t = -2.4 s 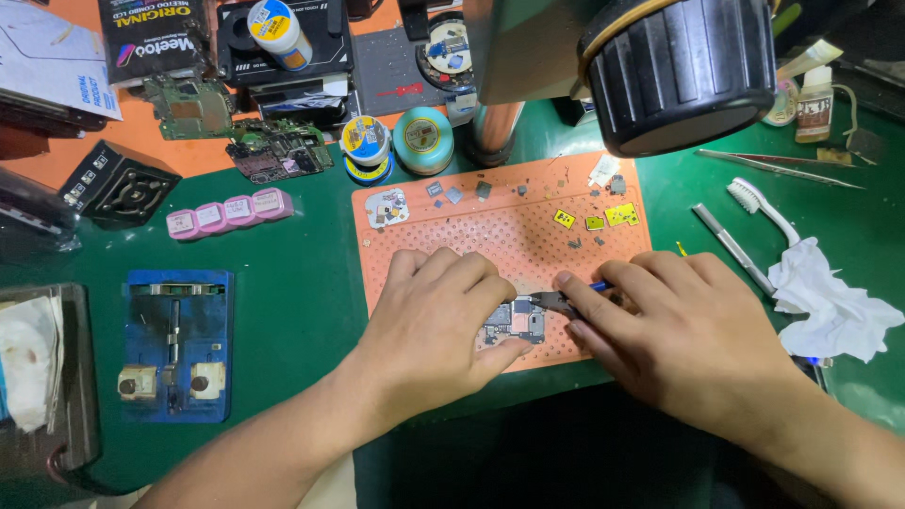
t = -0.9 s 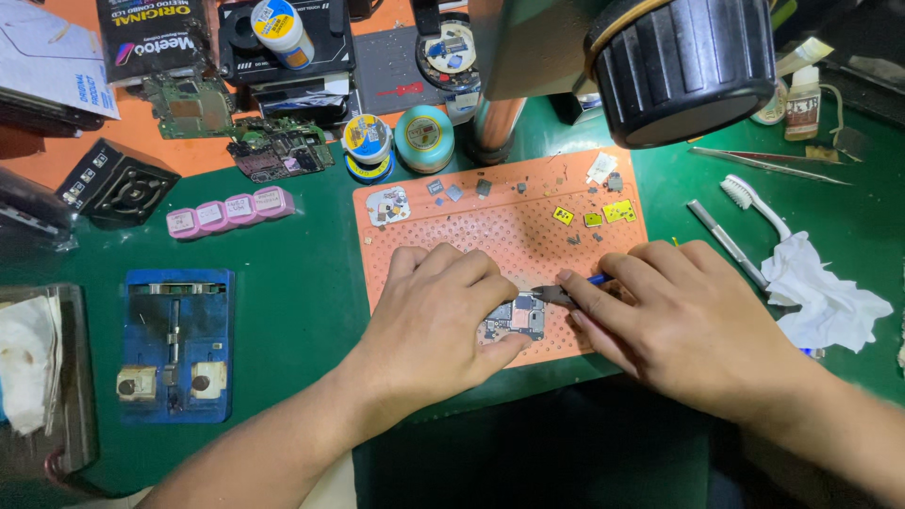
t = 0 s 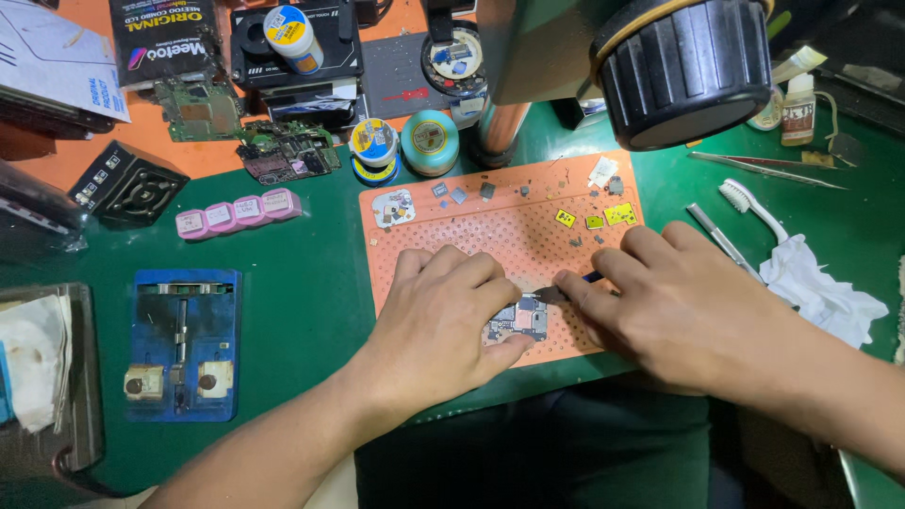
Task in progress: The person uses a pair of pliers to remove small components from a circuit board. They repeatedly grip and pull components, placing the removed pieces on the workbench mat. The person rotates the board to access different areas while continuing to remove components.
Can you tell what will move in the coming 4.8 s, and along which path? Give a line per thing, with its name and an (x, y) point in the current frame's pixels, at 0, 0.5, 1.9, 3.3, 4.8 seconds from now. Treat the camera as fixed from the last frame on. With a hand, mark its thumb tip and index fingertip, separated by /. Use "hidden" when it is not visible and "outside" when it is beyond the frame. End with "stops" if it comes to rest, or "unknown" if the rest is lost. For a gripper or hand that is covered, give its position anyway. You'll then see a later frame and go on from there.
small phone circuit board: (516, 320) (516, 319) (516, 322) (511, 296) (516, 311)
blue-handled pliers: (568, 293) (570, 292) (568, 296) (593, 318) (606, 327)
left hand: (530, 345)/(511, 305) (532, 344)/(507, 309) (533, 342)/(511, 310) (522, 313)/(551, 284) (524, 331)/(558, 311)
right hand: (601, 316)/(565, 276) (576, 312)/(570, 280) (571, 313)/(568, 282) (622, 343)/(585, 305) (625, 330)/(579, 336)

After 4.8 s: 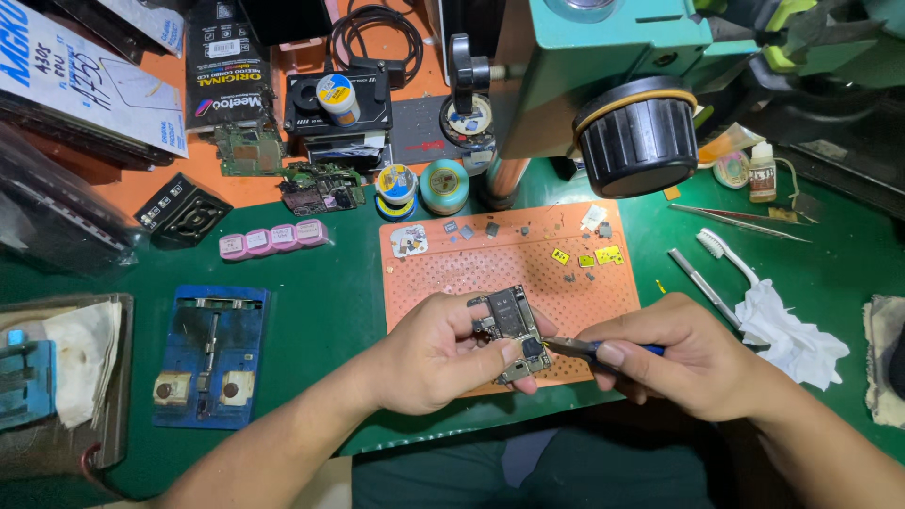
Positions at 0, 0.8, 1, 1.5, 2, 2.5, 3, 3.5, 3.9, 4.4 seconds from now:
blue-handled pliers: (590, 349) (574, 343) (587, 347) (575, 337) (578, 350) (588, 349) (574, 341) (576, 368) (578, 363) (575, 359)
left hand: (518, 349)/(549, 334) (517, 343)/(547, 329) (520, 350)/(554, 336) (518, 345)/(551, 319) (516, 355)/(556, 333) (530, 405)/(523, 251) (531, 393)/(518, 263) (525, 395)/(528, 259) (519, 402)/(531, 262) (534, 424)/(523, 262)
right hand: (606, 351)/(567, 357) (590, 365)/(573, 327) (599, 355)/(556, 333) (584, 354)/(575, 310) (594, 368)/(570, 334) (605, 357)/(574, 351) (584, 364)/(580, 318) (589, 385)/(564, 361) (592, 386)/(567, 338) (587, 381)/(569, 351)

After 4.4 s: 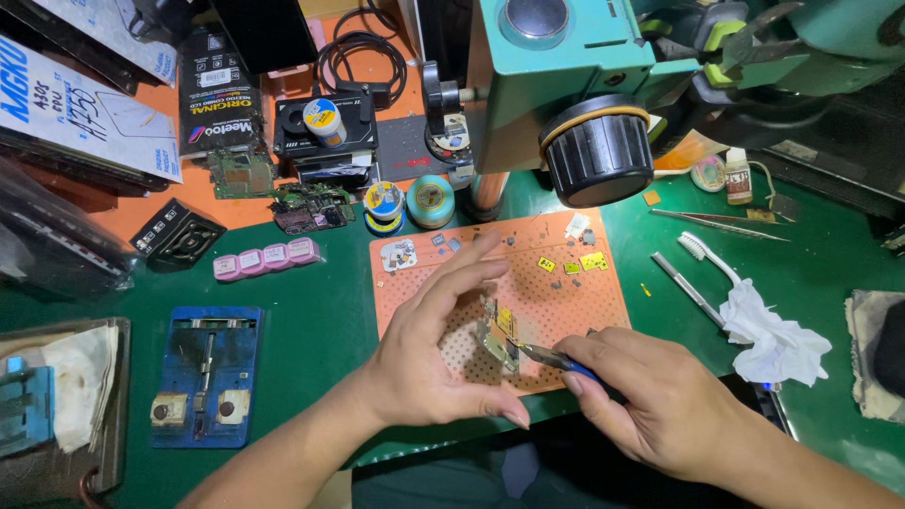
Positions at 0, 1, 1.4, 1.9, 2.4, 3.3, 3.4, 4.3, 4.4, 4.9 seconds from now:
small phone circuit board: (498, 335) (499, 354) (489, 349) (517, 335) (515, 327) (527, 346) (530, 349) (527, 375) (523, 367) (518, 361)
blue-handled pliers: (560, 362) (553, 369) (552, 390) (557, 367) (538, 358) (547, 371) (549, 372) (557, 394) (558, 389) (568, 369)
left hand: (520, 426)/(503, 269) (525, 377)/(507, 316) (511, 384)/(519, 294) (529, 384)/(526, 341) (511, 347)/(509, 356) (512, 355)/(493, 395) (513, 359)/(497, 396) (507, 396)/(545, 306) (508, 403)/(544, 317) (516, 401)/(532, 329)
right hand: (571, 382)/(554, 355) (563, 391)/(540, 361) (564, 415)/(543, 380) (567, 393)/(543, 319) (555, 391)/(531, 323) (585, 407)/(539, 345) (588, 410)/(541, 349) (604, 422)/(535, 369) (604, 414)/(540, 368) (610, 391)/(548, 348)

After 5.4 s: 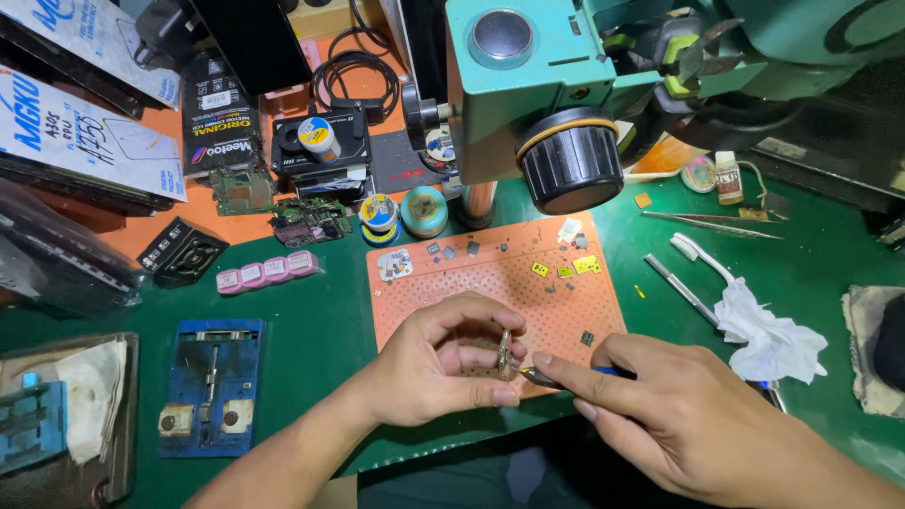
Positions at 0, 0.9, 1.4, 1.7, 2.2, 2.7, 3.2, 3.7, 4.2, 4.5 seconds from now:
small phone circuit board: (505, 356) (487, 329) (494, 327) (496, 331) (501, 337) (514, 348) (526, 376) (478, 338) (482, 358) (487, 366)
blue-handled pliers: (556, 379) (669, 314) (706, 290) (690, 291) (659, 294) (588, 308) (585, 330) (579, 333) (561, 343) (561, 344)
left hand: (509, 401)/(516, 330) (493, 369)/(489, 289) (504, 359)/(486, 304) (507, 367)/(486, 307) (508, 376)/(486, 312) (524, 391)/(503, 329) (501, 356)/(519, 374) (489, 390)/(508, 319) (495, 401)/(505, 326) (501, 412)/(507, 334)
right hand: (595, 408)/(539, 362) (694, 339)/(668, 309) (697, 322)/(674, 287) (683, 319)/(663, 259) (649, 323)/(653, 277) (559, 350)/(558, 318) (563, 367)/(549, 337) (584, 354)/(556, 305) (565, 366)/(558, 319) (561, 365)/(558, 320)

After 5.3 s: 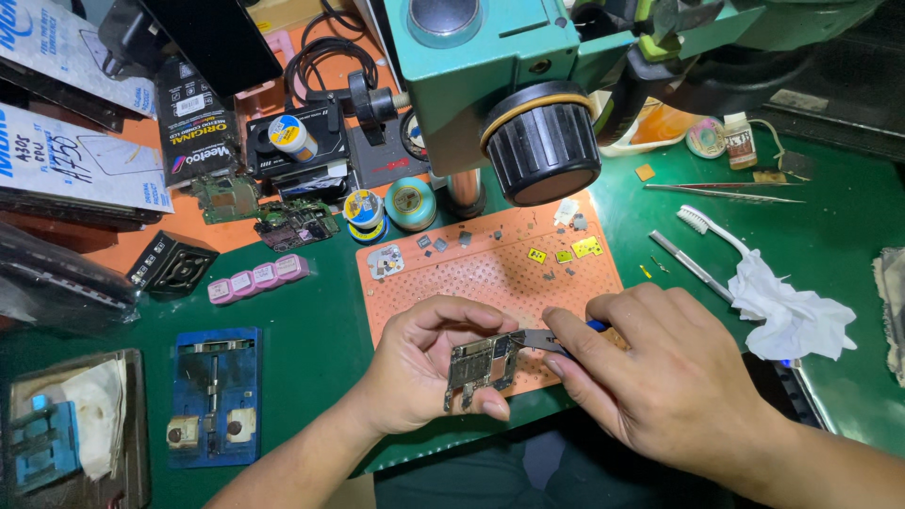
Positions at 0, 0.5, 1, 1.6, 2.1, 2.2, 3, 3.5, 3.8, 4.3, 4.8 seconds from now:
small phone circuit board: (481, 368) (473, 358) (477, 366) (486, 370) (493, 374) (494, 375) (480, 345) (477, 345) (485, 351) (484, 349) (478, 344)
left hand: (495, 413)/(492, 327) (497, 407)/(481, 328) (498, 402)/(480, 339) (503, 414)/(486, 339) (514, 414)/(492, 346) (516, 413)/(493, 345) (492, 391)/(493, 324) (490, 395)/(492, 324) (497, 405)/(500, 330) (491, 377)/(503, 334) (473, 371)/(503, 329)
right hand: (552, 364)/(551, 323) (557, 359)/(553, 321) (558, 365)/(556, 323) (556, 361)/(555, 319) (554, 362)/(554, 321) (553, 362)/(556, 321) (581, 359)/(565, 320) (569, 360)/(560, 326) (569, 360)/(560, 329) (568, 368)/(564, 341) (572, 368)/(558, 336)

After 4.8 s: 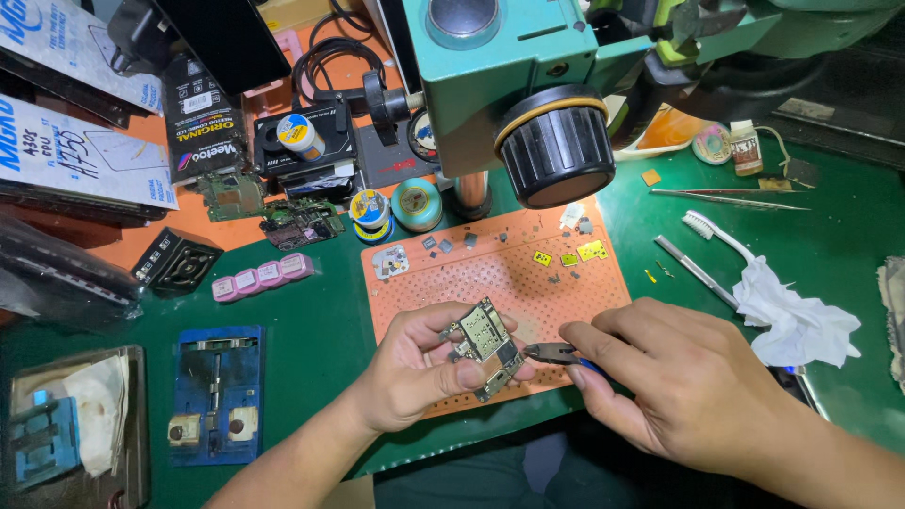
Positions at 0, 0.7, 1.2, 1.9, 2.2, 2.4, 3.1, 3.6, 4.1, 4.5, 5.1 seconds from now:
small phone circuit board: (485, 346) (487, 352) (485, 355) (481, 355) (482, 357) (481, 359) (484, 327) (500, 351) (503, 362) (505, 372) (503, 357)
blue-handled pliers: (564, 355) (561, 351) (558, 369) (559, 363) (559, 360) (560, 360) (551, 352) (569, 384) (571, 387) (571, 390) (568, 371)
left hand: (480, 374)/(509, 332) (494, 392)/(505, 331) (477, 366)/(509, 343) (471, 376)/(511, 331) (475, 380)/(509, 334) (479, 392)/(506, 339) (512, 357)/(488, 385) (507, 389)/(479, 397) (507, 401)/(476, 403) (509, 411)/(473, 406) (506, 355)/(518, 351)
right hand: (579, 372)/(565, 340) (573, 367)/(566, 340) (571, 386)/(562, 357) (568, 378)/(559, 341) (566, 376)/(560, 339) (567, 379)/(561, 335) (564, 382)/(531, 323) (580, 411)/(532, 369) (583, 412)/(534, 376) (595, 421)/(538, 391) (573, 387)/(549, 349)

